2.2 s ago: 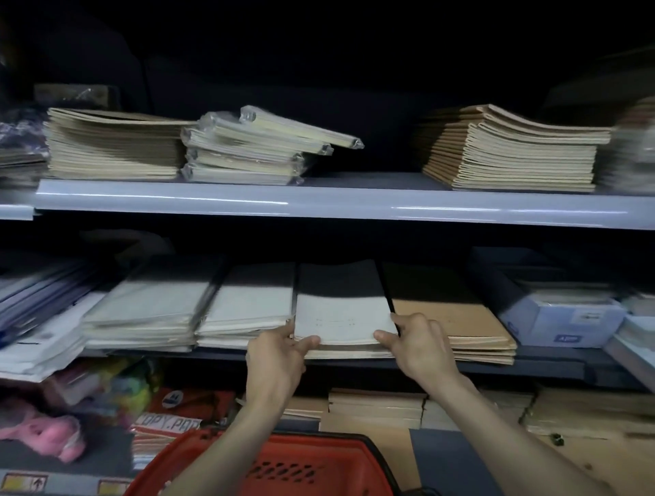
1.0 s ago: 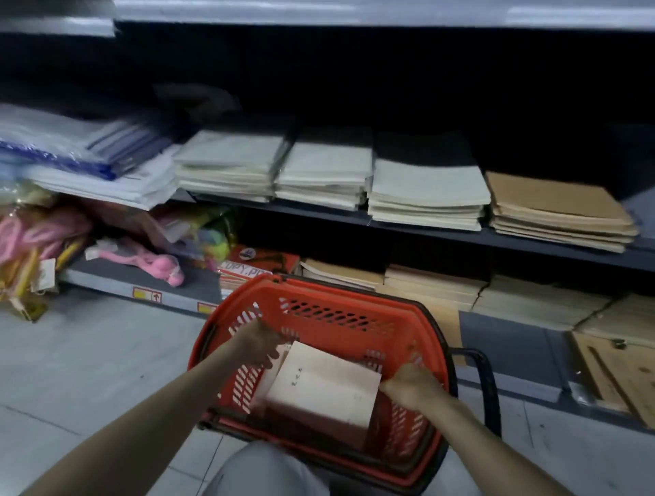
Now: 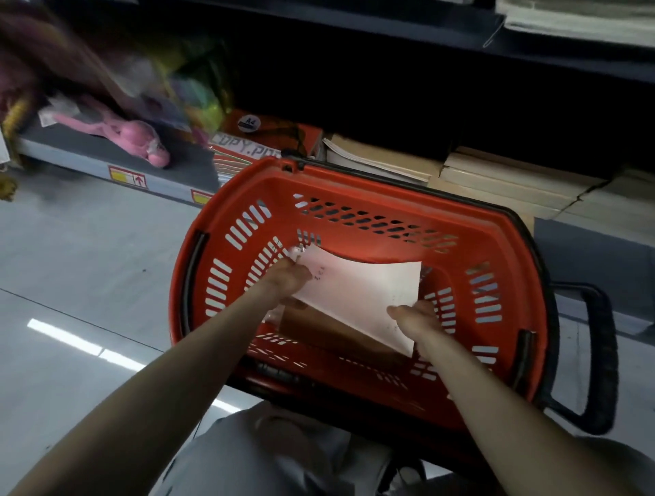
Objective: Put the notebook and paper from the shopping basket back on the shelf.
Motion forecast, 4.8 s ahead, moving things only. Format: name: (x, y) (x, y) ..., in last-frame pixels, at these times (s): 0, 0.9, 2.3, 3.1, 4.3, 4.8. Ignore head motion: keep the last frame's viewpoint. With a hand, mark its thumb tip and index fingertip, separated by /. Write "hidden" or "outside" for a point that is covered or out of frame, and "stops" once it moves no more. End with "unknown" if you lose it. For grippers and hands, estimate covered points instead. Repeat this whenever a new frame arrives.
white notebook with printed title: (355, 297) hidden hidden outside hidden hidden
brown notebook with barcode: (333, 335) (333, 335) (333, 335) (333, 335) (343, 308) (355, 292)
left hand: (309, 274)/(306, 269) (319, 211)/(318, 199) outside outside (296, 280)/(297, 291) (307, 287)/(308, 286)
right hand: (391, 309)/(407, 307) (562, 318)/(565, 260) outside outside (377, 313)/(379, 315) (408, 301)/(411, 295)

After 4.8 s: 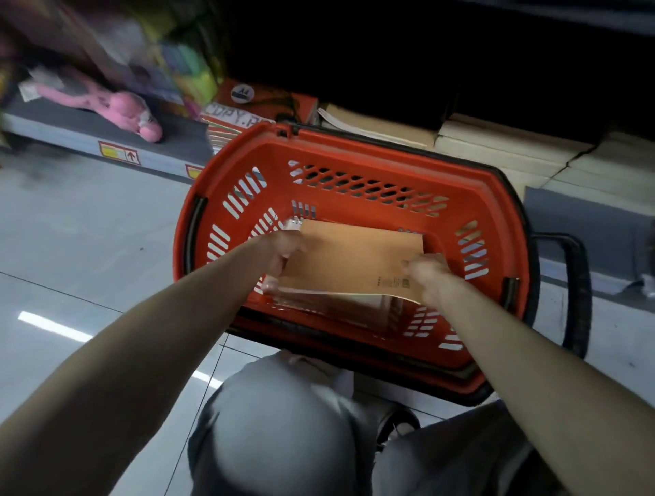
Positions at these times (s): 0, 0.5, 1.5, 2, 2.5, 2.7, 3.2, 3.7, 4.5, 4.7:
brown notebook with barcode: (353, 261) (434, 193) outside outside outside outside stops
wrapped white spiral notebook: (333, 305) (333, 305) (333, 305) (333, 305) (333, 305) (333, 305) (333, 305) (334, 268) (350, 217) (381, 168)
left hand: (307, 256)/(307, 256) (355, 192)/(354, 161) outside outside outside outside (282, 221)/(289, 223) (299, 254)/(289, 259) (283, 181)/(270, 185) (276, 108)/(258, 137)
right hand: (404, 267)/(407, 262) (582, 214)/(565, 202) outside outside outside outside (422, 268)/(424, 275) (370, 279)/(378, 281) (397, 216)/(400, 224) (481, 177)/(469, 172)

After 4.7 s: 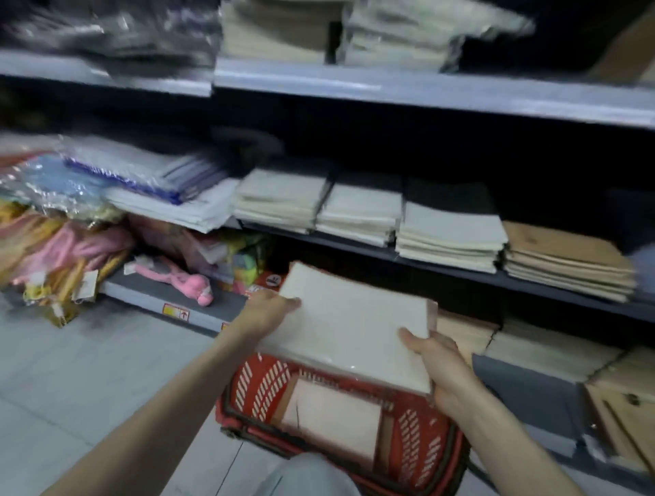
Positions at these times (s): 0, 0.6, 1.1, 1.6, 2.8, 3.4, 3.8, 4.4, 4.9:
wrapped white spiral notebook: (351, 327) (358, 209) (308, 185) (290, 171) hidden hidden (280, 173) (280, 173) hidden
wrapped white spiral notebook with curved line: (333, 417) hidden hidden hidden (331, 408) (337, 401) (343, 351) (327, 219) (306, 179)
left hand: (306, 300)/(293, 310) (265, 182)/(287, 192) (270, 199)/(262, 186) (266, 180)/(246, 172) (299, 398)/(292, 403) (303, 394)/(298, 396) (298, 342)/(297, 340) (248, 207)/(260, 209) (297, 220)/(300, 219)
right hand: (399, 335)/(396, 332) (385, 223)/(392, 228) (323, 189)/(339, 201) (301, 184)/(320, 192) (361, 425)/(369, 429) (368, 408)/(378, 411) (376, 354)/(383, 356) (369, 223)/(394, 232) (315, 196)/(321, 192)

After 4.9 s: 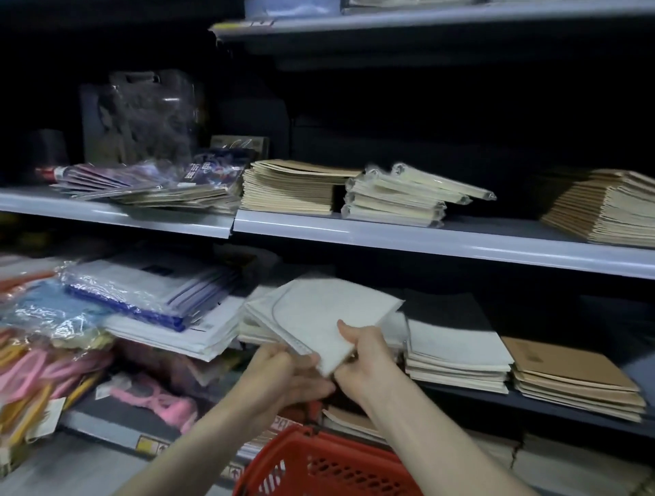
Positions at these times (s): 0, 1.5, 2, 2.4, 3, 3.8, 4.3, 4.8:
wrapped white spiral notebook with curved line: (322, 317) (288, 294) stops
brown notebook with printed title: outside outside outside outside (428, 487) outside (620, 355) (599, 357)
left hand: (316, 362)/(318, 358) (293, 433)/(294, 419) outside outside (348, 454)/(341, 464) (630, 436)/(623, 422) (555, 372)/(539, 363) (536, 369)/(525, 384)
right hand: (329, 330)/(333, 322) (363, 432)/(360, 430) outside outside (461, 481)/(454, 478) (646, 428)/(630, 414) (635, 378)/(640, 366) (619, 380)/(631, 374)

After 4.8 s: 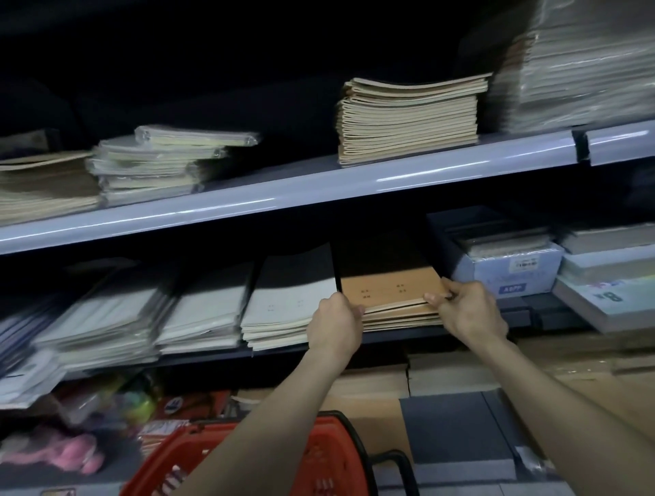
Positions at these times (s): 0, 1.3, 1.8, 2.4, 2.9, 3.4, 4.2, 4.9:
brown notebook with printed title: (389, 278) hidden hidden (376, 302) hidden hidden hidden hidden
brown notebook with printed title: hidden outside outside (264, 426) (418, 316) (391, 292) (383, 276) (364, 288)
left hand: (359, 303)/(348, 322) outside unknown
right hand: (426, 291)/(445, 280) outside unknown

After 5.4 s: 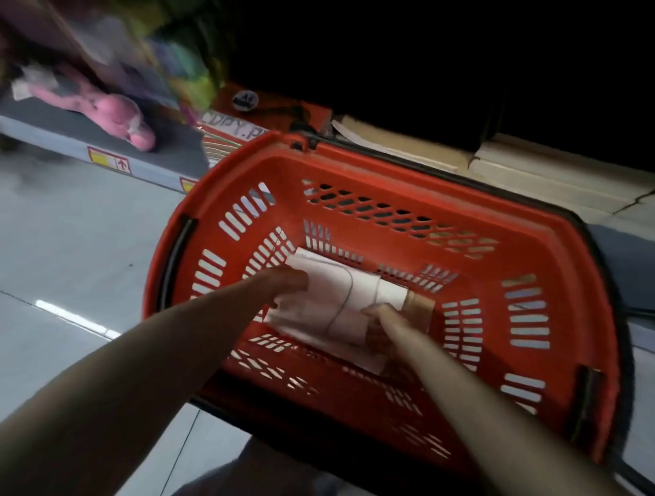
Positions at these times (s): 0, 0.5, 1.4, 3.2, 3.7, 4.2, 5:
small white spiral notebook with curved line: (325, 300) (353, 257) hidden hidden hidden outside outside
white notebook with barcode: (389, 297) (389, 297) hidden (335, 308) (349, 294) (398, 234) hidden
left hand: (301, 285)/(300, 289) (318, 243)/(306, 253) unknown
right hand: (358, 312)/(362, 321) (400, 276)/(410, 274) unknown

